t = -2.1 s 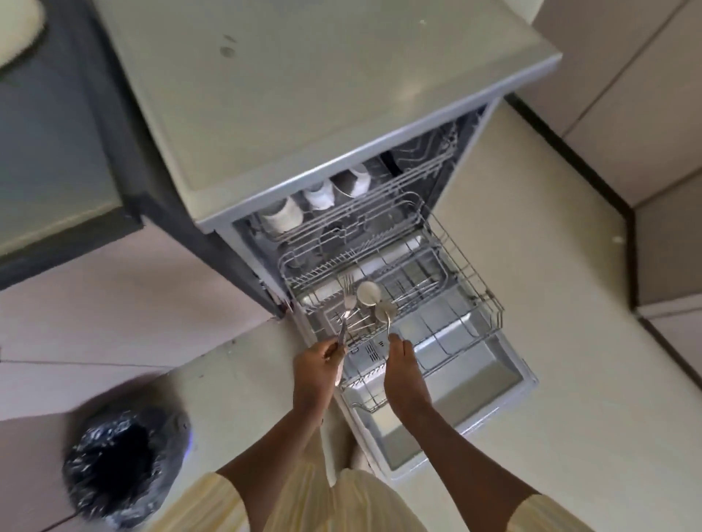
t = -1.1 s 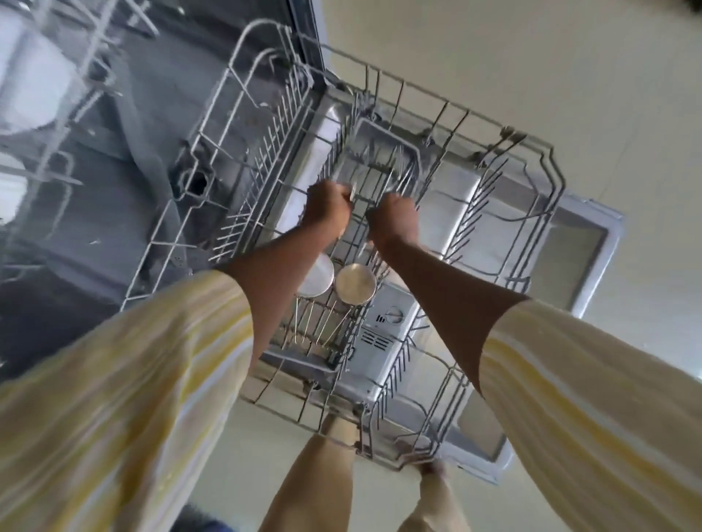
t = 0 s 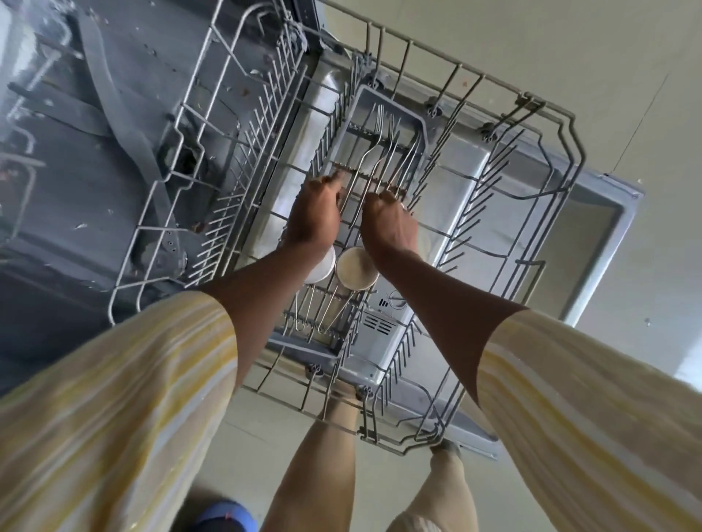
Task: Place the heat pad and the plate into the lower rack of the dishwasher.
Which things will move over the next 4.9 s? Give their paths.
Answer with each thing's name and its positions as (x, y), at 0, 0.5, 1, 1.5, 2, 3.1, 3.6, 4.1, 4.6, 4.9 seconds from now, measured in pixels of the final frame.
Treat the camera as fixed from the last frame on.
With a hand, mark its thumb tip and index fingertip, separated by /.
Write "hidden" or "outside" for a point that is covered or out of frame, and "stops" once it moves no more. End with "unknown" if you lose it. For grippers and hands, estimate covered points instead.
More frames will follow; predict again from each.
left hand: (325, 188)/(334, 162) (287, 361)/(265, 319) unknown
right hand: (374, 199)/(369, 209) (352, 373)/(342, 349) outside unknown

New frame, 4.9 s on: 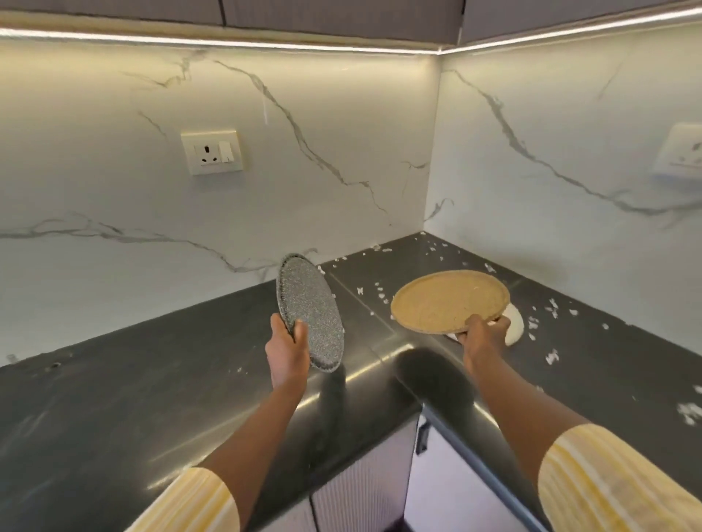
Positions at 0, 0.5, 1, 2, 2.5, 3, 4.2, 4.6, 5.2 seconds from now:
grey speckled round heat pad: (310, 313) (343, 457) outside outside hidden hidden hidden hidden hidden
tan round heat pad: (450, 302) (482, 470) outside hidden hidden hidden hidden hidden hidden
left hand: (296, 325)/(293, 334) (325, 448)/(319, 476) outside unknown
right hand: (469, 323)/(490, 313) (532, 490)/(535, 455) outside unknown

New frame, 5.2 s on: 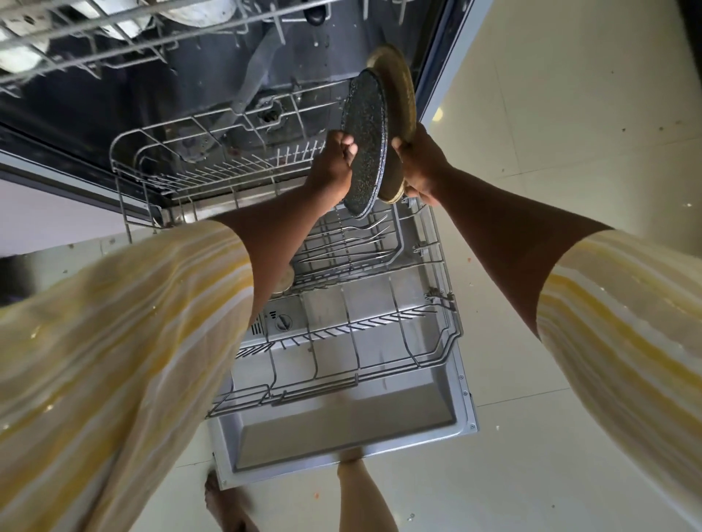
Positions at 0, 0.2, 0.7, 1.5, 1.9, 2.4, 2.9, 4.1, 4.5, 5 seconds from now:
grey speckled round heat pad: (365, 143) (366, 144) (382, 132) stops
left hand: (348, 145)/(347, 141) (339, 166)/(338, 158) (260, 254)/(245, 231) outside unknown
right hand: (392, 133)/(396, 127) (391, 149)/(401, 142) (327, 256)/(333, 238) outside unknown

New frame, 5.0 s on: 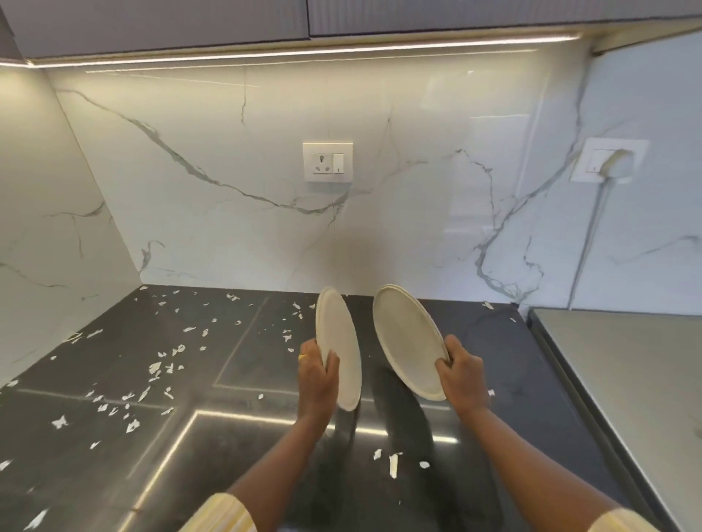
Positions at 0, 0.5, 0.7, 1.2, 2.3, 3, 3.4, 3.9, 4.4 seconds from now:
white round plate: (339, 349) (385, 421) (436, 524) outside outside outside outside outside outside
cream round plate: (411, 342) (487, 417) (558, 512) outside outside outside outside outside outside
left hand: (330, 350)/(323, 345) (380, 435)/(368, 424) outside outside outside outside outside outside outside
right hand: (446, 358)/(447, 359) (540, 454)/(546, 458) outside outside outside outside outside outside outside

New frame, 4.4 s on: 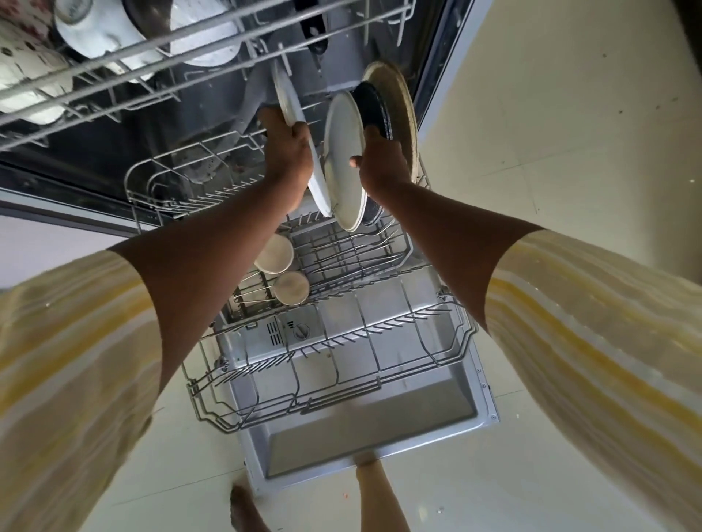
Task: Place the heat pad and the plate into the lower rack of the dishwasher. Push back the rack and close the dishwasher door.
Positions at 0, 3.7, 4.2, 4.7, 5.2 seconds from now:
steel dishwasher door: (346, 346) (346, 346) (347, 333) (347, 322) (326, 427)
right hand: (357, 152)/(366, 135) (383, 278)/(378, 277) unknown

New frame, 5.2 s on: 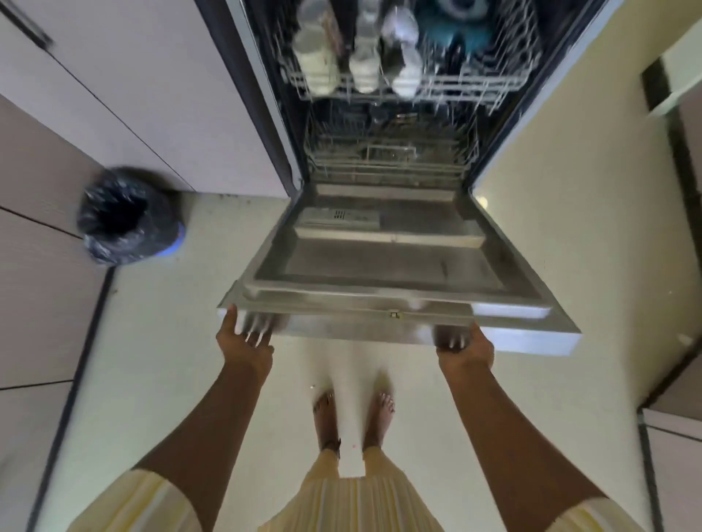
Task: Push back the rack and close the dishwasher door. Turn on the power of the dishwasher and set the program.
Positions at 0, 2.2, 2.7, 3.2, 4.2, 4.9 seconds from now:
steel dishwasher door: (395, 269) (395, 39) (399, 53) (372, 51) stops
left hand: (240, 304)/(258, 315) outside outside outside outside outside

